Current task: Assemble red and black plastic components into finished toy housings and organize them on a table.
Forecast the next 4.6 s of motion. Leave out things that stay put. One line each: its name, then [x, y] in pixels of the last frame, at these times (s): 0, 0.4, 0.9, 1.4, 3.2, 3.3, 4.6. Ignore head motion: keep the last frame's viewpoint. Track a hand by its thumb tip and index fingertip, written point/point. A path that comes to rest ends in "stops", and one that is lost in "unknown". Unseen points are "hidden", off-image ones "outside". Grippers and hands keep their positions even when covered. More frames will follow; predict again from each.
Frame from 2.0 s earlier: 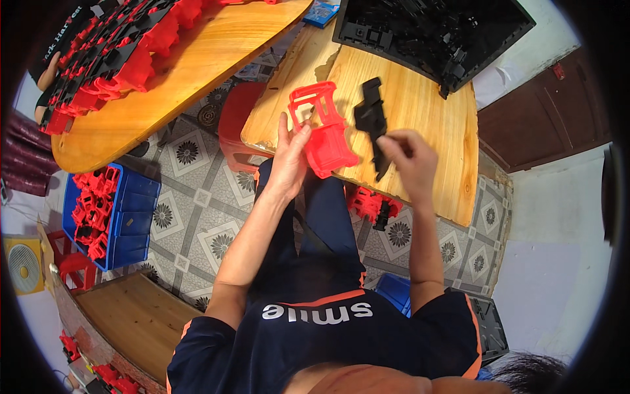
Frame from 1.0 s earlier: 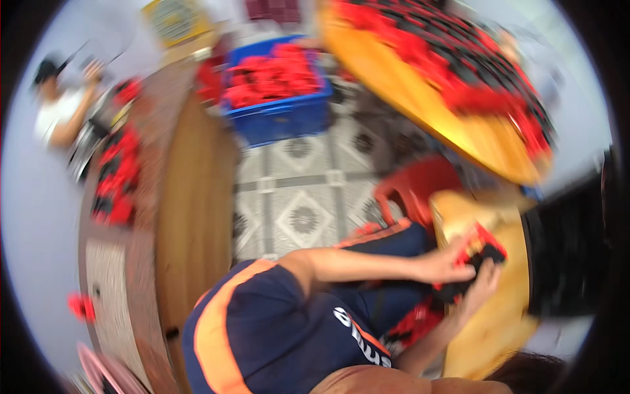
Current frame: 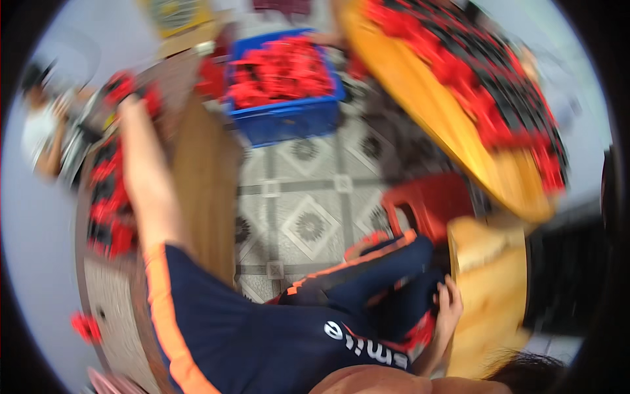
long stack of red housings: hidden hidden hidden [492, 274] [520, 322] [520, 322] [492, 220]
left hand: [136, 73]/[134, 84] [231, 39]/[214, 41] [474, 261]/[491, 254] [461, 260]/[479, 240] [451, 298]/[482, 285] [453, 309]/[485, 296] [471, 278]/[494, 262]
right hand: [440, 284]/[444, 274] [418, 265]/[420, 258] [392, 306]/[394, 308] [477, 286]/[477, 299] [526, 322]/[533, 328] [529, 322]/[536, 325] [519, 285]/[526, 294]

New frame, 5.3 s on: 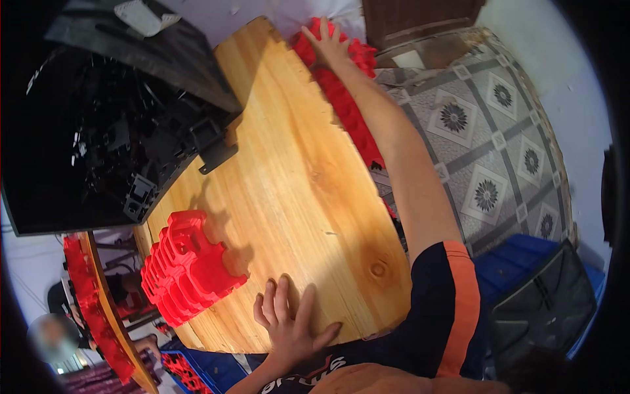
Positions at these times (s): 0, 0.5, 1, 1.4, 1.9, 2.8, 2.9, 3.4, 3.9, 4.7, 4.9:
long stack of red housings: [189, 268] [189, 268] [189, 268] [188, 292] [175, 324] stops
short stack of red housings: [330, 44] [346, 38] [280, 220] [262, 250] [321, 204] [229, 314] [218, 326] stops
red plastic toy housing: hidden hidden hidden hidden hidden [240, 305] [245, 302] [255, 338] [262, 348] stops
black plastic chassis plate: hidden hidden hidden hidden hidden hidden hidden [279, 126] [331, 252] [349, 243] [337, 240]
left hand: [338, 321]/[307, 289] [356, 327]/[331, 296] [329, 326]/[285, 329] [262, 282]/[189, 274] [273, 296]/[208, 298] [258, 331]/[205, 265] [236, 320]/[210, 272] [233, 350]/[236, 313] [240, 359]/[239, 325] stops
right hand: [310, 67]/[302, 26] [336, 53]/[323, 40] [350, 223]/[288, 244] [289, 269]/[262, 215] [390, 220]/[371, 203] [302, 335]/[301, 333] [269, 334]/[267, 324] [310, 112]/[312, 100] [331, 239]/[344, 210] [391, 249]/[409, 240] [321, 259]/[340, 252]

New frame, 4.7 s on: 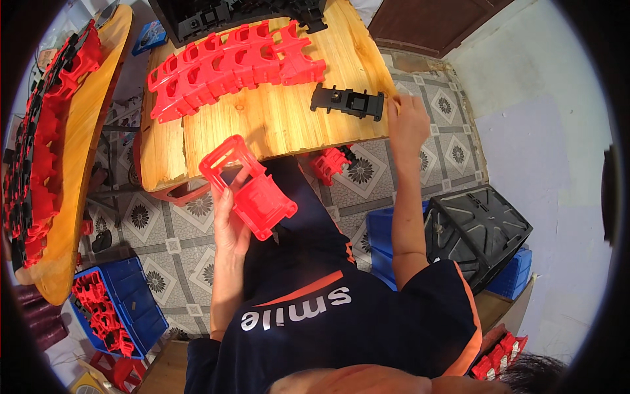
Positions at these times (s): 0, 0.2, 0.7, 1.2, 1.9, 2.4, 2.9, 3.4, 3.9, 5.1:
red plastic toy housing: [248, 187] [249, 183] [236, 182] [232, 192] [180, 240] outside outside outside hidden hidden
black plastic chassis plate: [348, 102] [339, 99] [266, 160] [259, 168] [211, 165] outside outside outside hidden hidden
left hand: [226, 189]/[223, 164] [228, 183]/[222, 159] [234, 169]/[218, 144] [247, 175]/[216, 146] [242, 194]/[156, 201] outside outside outside [117, 338]/[82, 313] [213, 158]/[251, 142]
right hand: [379, 106]/[390, 103] [335, 96]/[349, 95] [288, 186]/[275, 168] [281, 198]/[269, 180] [258, 189]/[234, 149] [162, 251]/[123, 218] [193, 203]/[183, 200] [223, 192]/[210, 184] [240, 186]/[239, 182] [340, 67]/[337, 68]

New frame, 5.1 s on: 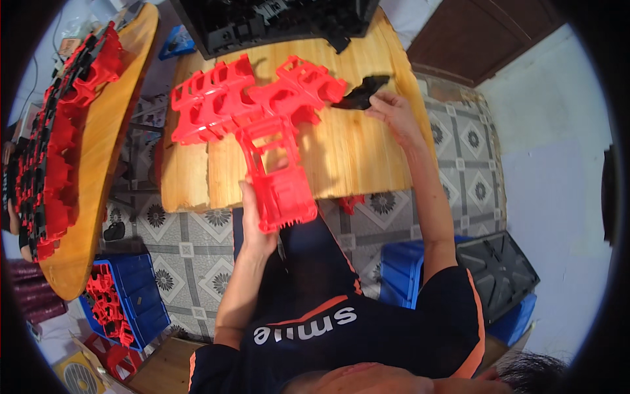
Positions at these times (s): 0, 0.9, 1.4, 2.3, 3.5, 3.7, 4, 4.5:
red plastic toy housing: [278, 175] [275, 182] [259, 193] [227, 223] [149, 391] hidden hidden hidden
black plastic chassis plate: [360, 94] [357, 139] [282, 189] [253, 212] outside hidden hidden hidden
red plastic toy housing: [315, 81] [315, 81] [315, 81] [315, 81] [315, 81] [315, 81] [315, 81] [356, 100]
left hand: [238, 181]/[277, 166] [269, 203]/[231, 167] [271, 214]/[223, 172] [236, 213]/[200, 182] outside outside [122, 335]/[110, 328] [298, 108]/[287, 73]
right hand: [373, 95]/[369, 94] [371, 153]/[378, 146] [292, 207]/[309, 200] [229, 177]/[227, 160] [241, 214]/[231, 201] [252, 236]/[243, 227] [316, 143]/[330, 134] [361, 127]/[358, 127]

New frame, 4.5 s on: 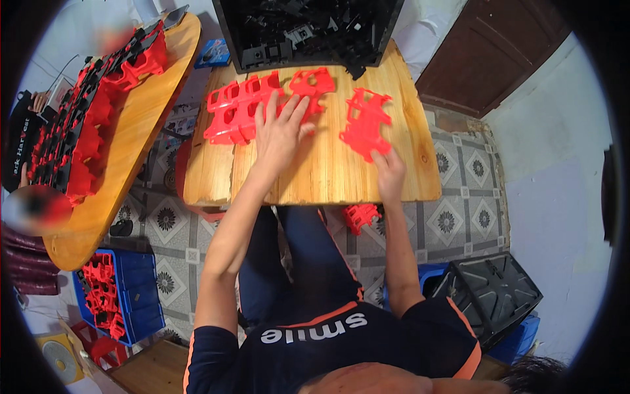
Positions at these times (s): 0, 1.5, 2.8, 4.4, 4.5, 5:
red plastic toy housing: [366, 123] [271, 209] [229, 242] hidden hidden hidden
black plastic chassis plate: [355, 69] [287, 197] [240, 219] hidden hidden hidden
red plastic toy housing: [311, 91] [311, 91] hidden [318, 96] [328, 97] [312, 175]
left hand: [314, 130]/[307, 97] [279, 194]/[264, 163] [238, 208]/[204, 187] [290, 133]/[288, 101] [292, 131]/[290, 99] [311, 191]/[286, 162]
right hand: [369, 150]/[367, 151] [311, 214]/[306, 195] [263, 202]/[248, 158] [328, 114]/[332, 105] [330, 118]/[331, 110] [366, 63]/[361, 54]

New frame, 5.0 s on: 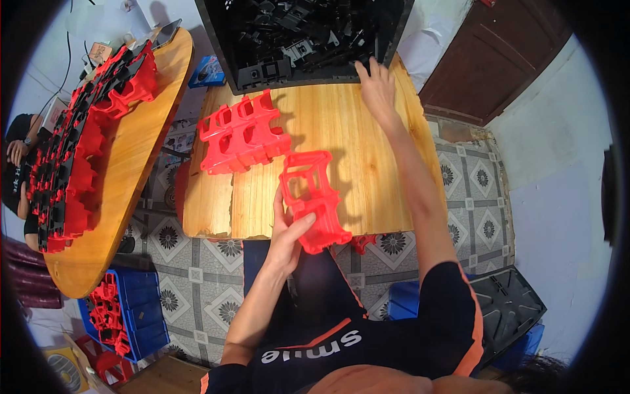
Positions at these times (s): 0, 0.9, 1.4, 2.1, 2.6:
red plastic toy housing: [313, 200] [259, 232] [270, 232] [271, 247] [179, 259]
black plastic chassis plate: hidden [344, 153] [299, 219] [294, 233] [205, 262]
left hand: [313, 217]/[287, 185] [238, 237]/[248, 213] [276, 242]/[241, 209] [293, 255]/[238, 212] [222, 295]/[160, 287]
right hand: [366, 76]/[362, 66] [348, 142]/[338, 136] [309, 239]/[320, 224] [278, 215]/[275, 191] [249, 273]/[229, 232]

